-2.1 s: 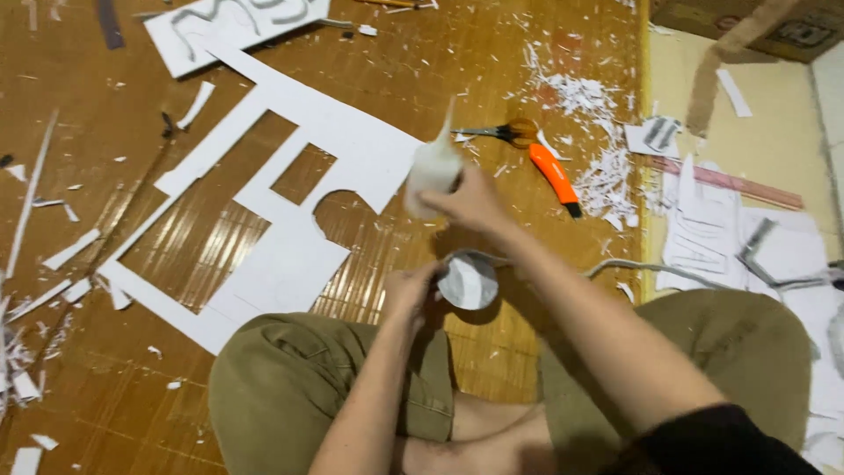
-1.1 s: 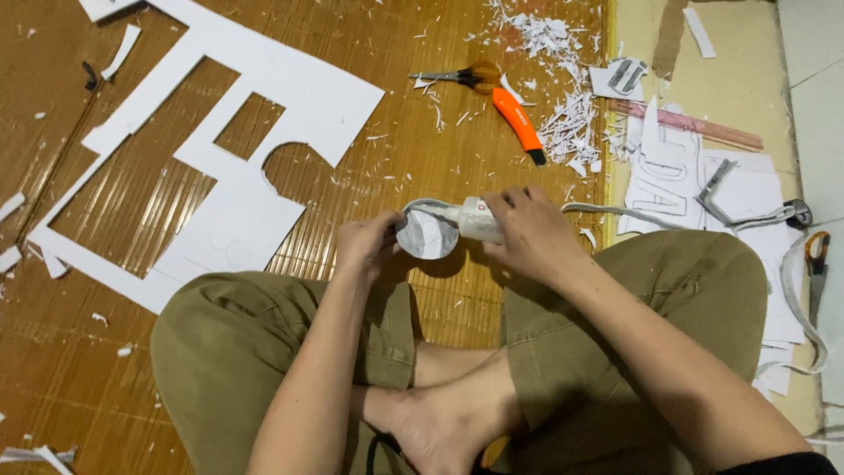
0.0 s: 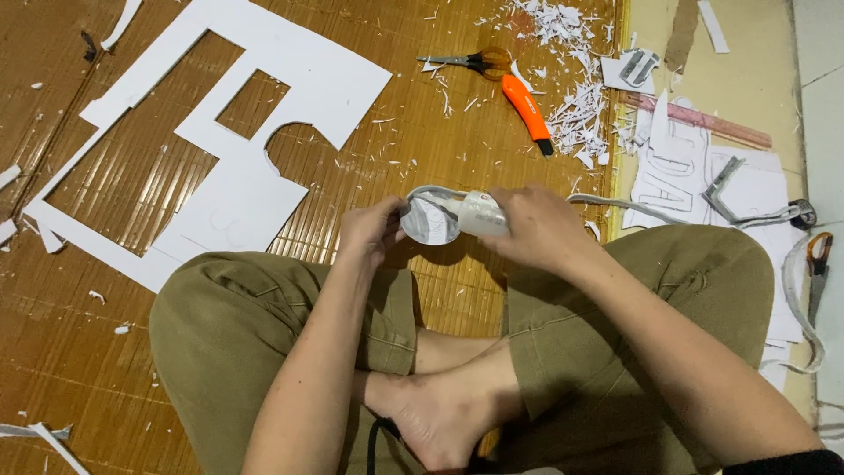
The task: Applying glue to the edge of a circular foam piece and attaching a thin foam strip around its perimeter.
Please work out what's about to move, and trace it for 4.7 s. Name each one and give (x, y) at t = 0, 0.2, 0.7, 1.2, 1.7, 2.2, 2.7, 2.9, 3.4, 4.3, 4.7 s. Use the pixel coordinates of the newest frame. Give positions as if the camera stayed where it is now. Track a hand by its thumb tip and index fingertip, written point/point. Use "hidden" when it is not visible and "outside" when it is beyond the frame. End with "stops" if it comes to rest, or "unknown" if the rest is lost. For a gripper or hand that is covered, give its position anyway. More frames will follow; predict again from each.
translucent glue bottle: (483, 215) (487, 214) (479, 217) (479, 219) (480, 221) (482, 221) (504, 188) (527, 148) (491, 149) (491, 139) (491, 139)
round gray foam piece: (430, 218) (430, 218) (430, 218) (431, 218) (433, 221) (433, 220) (437, 219) (437, 220) (445, 225) (449, 254) (454, 258)
left hand: (405, 204)/(401, 210) (405, 203)/(401, 209) (406, 205)/(402, 210) (407, 206)/(405, 211) (408, 208)/(405, 213) (408, 207)/(404, 212) (409, 206)/(405, 211) (410, 207)/(406, 212) (420, 212)/(422, 208) (421, 232)/(419, 236) (426, 236)/(424, 239)
right hand: (489, 238)/(500, 205) (491, 237)/(503, 205) (480, 240)/(497, 205) (482, 239)/(497, 208) (479, 244)/(499, 215) (483, 239)/(499, 209) (494, 207)/(513, 172) (507, 168)/(538, 131) (475, 168)/(506, 134) (464, 216)/(468, 235) (465, 218)/(465, 233)

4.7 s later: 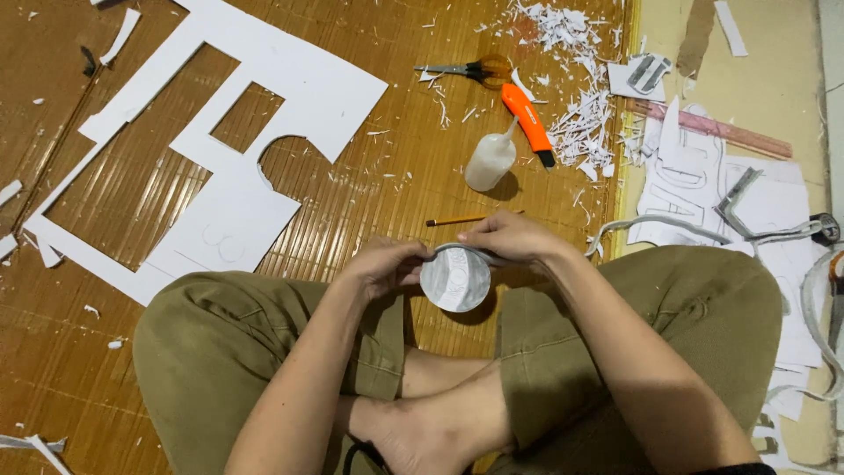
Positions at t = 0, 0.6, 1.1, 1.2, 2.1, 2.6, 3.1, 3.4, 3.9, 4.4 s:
round gray foam piece: (455, 280) (459, 280) (471, 289) (470, 286) (466, 278) (453, 256) (455, 251) (455, 251) (446, 267) (443, 269)
long thin gray foam strip: (616, 224) (618, 231) (621, 228) (622, 227) (618, 226) (604, 221) (602, 206) (601, 205) (596, 242) (593, 247)
left hand: (427, 257)/(425, 259) (433, 257)/(434, 256) (439, 262)/(440, 266) (440, 264)/(441, 267) (440, 254)/(441, 255) (439, 240)/(437, 226) (441, 246)/(438, 225) (445, 246)/(442, 224) (434, 233)/(442, 217) (432, 226)/(437, 222)
right hand: (466, 240)/(467, 254) (466, 242)/(464, 243) (475, 255)/(481, 259) (473, 256)/(482, 260) (474, 239)/(471, 243) (462, 232)/(454, 219) (469, 236)/(457, 220) (456, 240)/(448, 223) (459, 228)/(450, 226) (454, 227)/(452, 230)

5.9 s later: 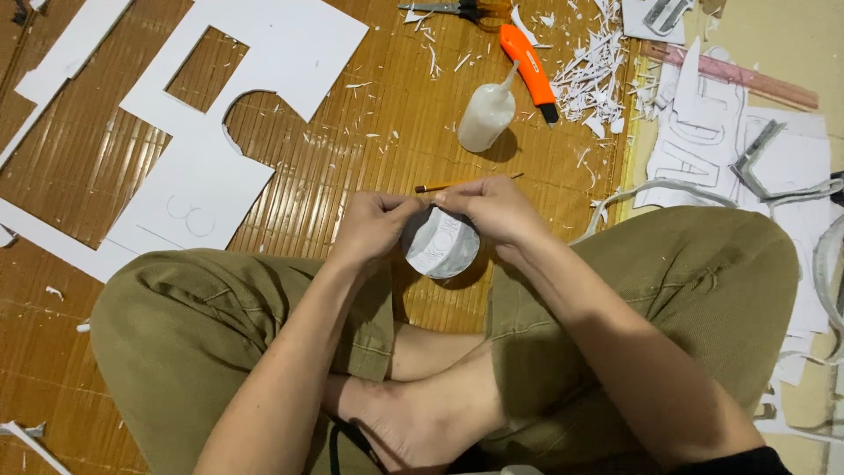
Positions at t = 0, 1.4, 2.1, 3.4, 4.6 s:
round gray foam piece: (440, 243) (414, 230) stops
long thin gray foam strip: (612, 199) (610, 187) (586, 192) stops
orange pencil: (467, 182) (536, 170) (439, 263) (445, 261) (420, 275)
left hand: (421, 206)/(427, 212) (387, 198)/(388, 208) (383, 197)/(383, 205) (385, 198)/(386, 206) (390, 200)/(388, 208)
right hand: (435, 196)/(437, 198) (515, 191)/(511, 168) (435, 259)/(426, 251) (442, 255)/(432, 247) (417, 260)/(407, 258)

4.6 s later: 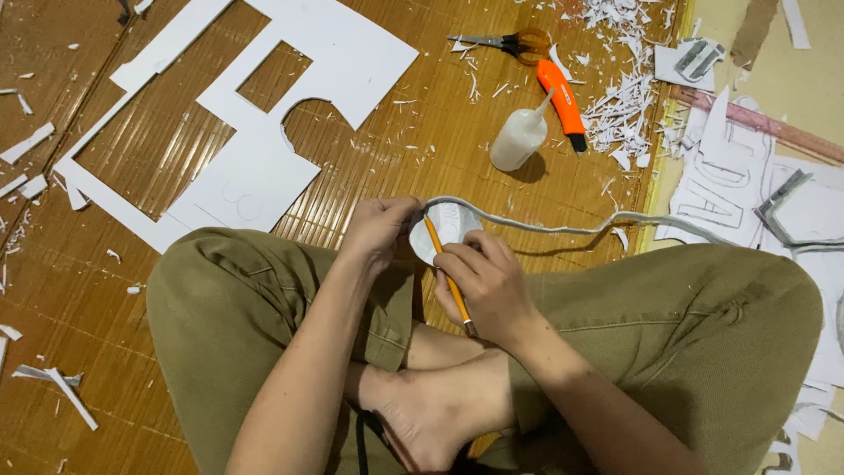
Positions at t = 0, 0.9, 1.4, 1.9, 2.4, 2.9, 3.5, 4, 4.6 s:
round gray foam piece: (446, 232) (468, 245) (477, 240) (475, 246) (462, 254) (459, 263) (463, 263) (472, 264) (475, 257)
long thin gray foam strip: (616, 218) (650, 220) (643, 214) (639, 217) (638, 235) (635, 240) (637, 237) stops
orange pencil: (448, 273) (532, 206) (524, 195) (515, 180) stops
left hand: (424, 207)/(422, 214) (452, 211)/(455, 204) (465, 215)/(465, 199) (463, 214)/(467, 202) (451, 217)/(453, 220) (453, 222)/(447, 230) (459, 223)/(450, 230) (463, 223)/(457, 228) (465, 203)/(465, 208)
right hand: (444, 264)/(435, 261) (539, 205)/(534, 191) (494, 221)/(487, 204) (496, 224)/(490, 211) (493, 218)/(481, 225) (496, 235)/(478, 242) (498, 235)/(484, 243) (496, 230)/(490, 237) (496, 225)/(491, 229)

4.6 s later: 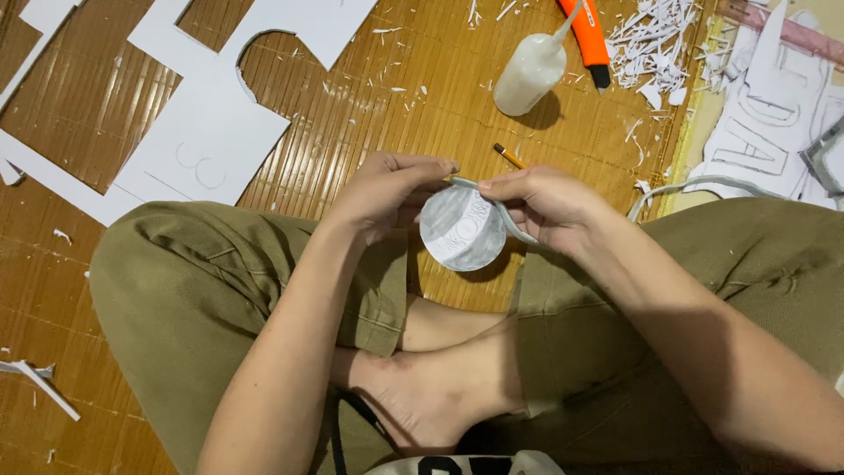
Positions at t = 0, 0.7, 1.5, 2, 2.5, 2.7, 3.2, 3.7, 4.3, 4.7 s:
translucent glue bottle: (530, 74) (530, 74) (530, 74) (530, 74) (530, 74) (530, 74) (517, 75) (532, 108) (510, 169) (503, 176)
round gray foam piece: (463, 228) (463, 231) (466, 229) (469, 228) (466, 228) (463, 225) (442, 204) (430, 183) stops
long thin gray foam strip: (649, 194) (649, 196) (645, 190) (648, 188) (647, 188) (648, 189) (643, 171) (642, 161) (640, 162) (635, 163)
left hand: (449, 169)/(450, 173) (450, 184)/(448, 183) (452, 183)/(451, 186) (452, 185)/(452, 185) (449, 188)/(451, 178) (446, 187)/(446, 177) (420, 169)/(418, 158) (403, 151)/(397, 141) stops
right hand: (485, 189)/(480, 194) (489, 191)/(481, 194) (478, 185)/(476, 184) (478, 184)/(476, 183) (475, 187)/(475, 183) (478, 180)/(474, 177) (486, 115)/(531, 66) (510, 158)/(539, 86) (518, 201)/(509, 139) (512, 199)/(504, 147)

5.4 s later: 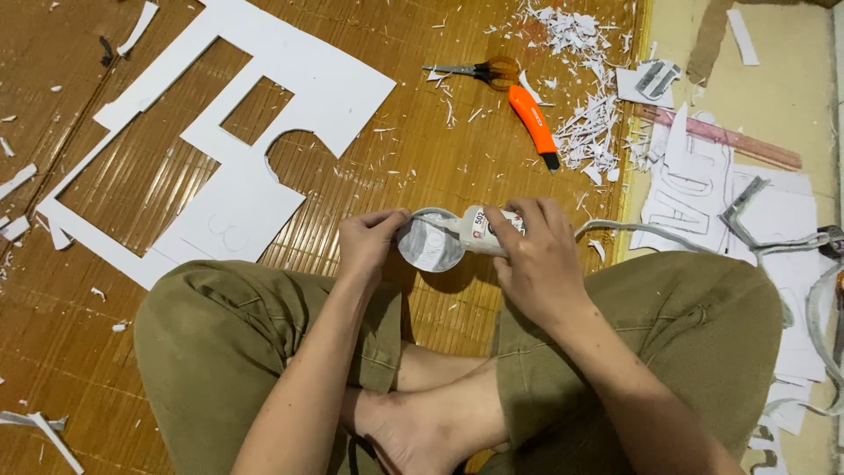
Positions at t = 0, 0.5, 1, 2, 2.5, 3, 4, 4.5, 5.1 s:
translucent glue bottle: (489, 231) (505, 228) (591, 167) (526, 187) (536, 177) (536, 177) (536, 177) (536, 177) hidden
round gray foam piece: (430, 241) (427, 240) (434, 249) (436, 253) (440, 256) (465, 266) (482, 212) (487, 188) (496, 173)
long thin gray foam strip: (604, 224) (611, 221) (580, 243) (617, 233) (578, 249) (620, 225) (619, 233) (613, 250) (512, 293)
left hand: (411, 216)/(406, 212) (404, 216)/(399, 213) (411, 214)/(406, 209) (416, 227)/(414, 226) (421, 228)/(419, 221) (454, 247)/(457, 241) (424, 197)/(423, 175) (502, 263)/(509, 253) (482, 232)/(469, 241)
right hand: (502, 254)/(489, 212) (511, 261)/(509, 205) (565, 177)/(599, 144) (508, 205)/(546, 170) (580, 185)/(588, 166) (473, 250)/(462, 231) (508, 183)/(498, 174) (531, 169)/(522, 166) (545, 163)/(540, 160)

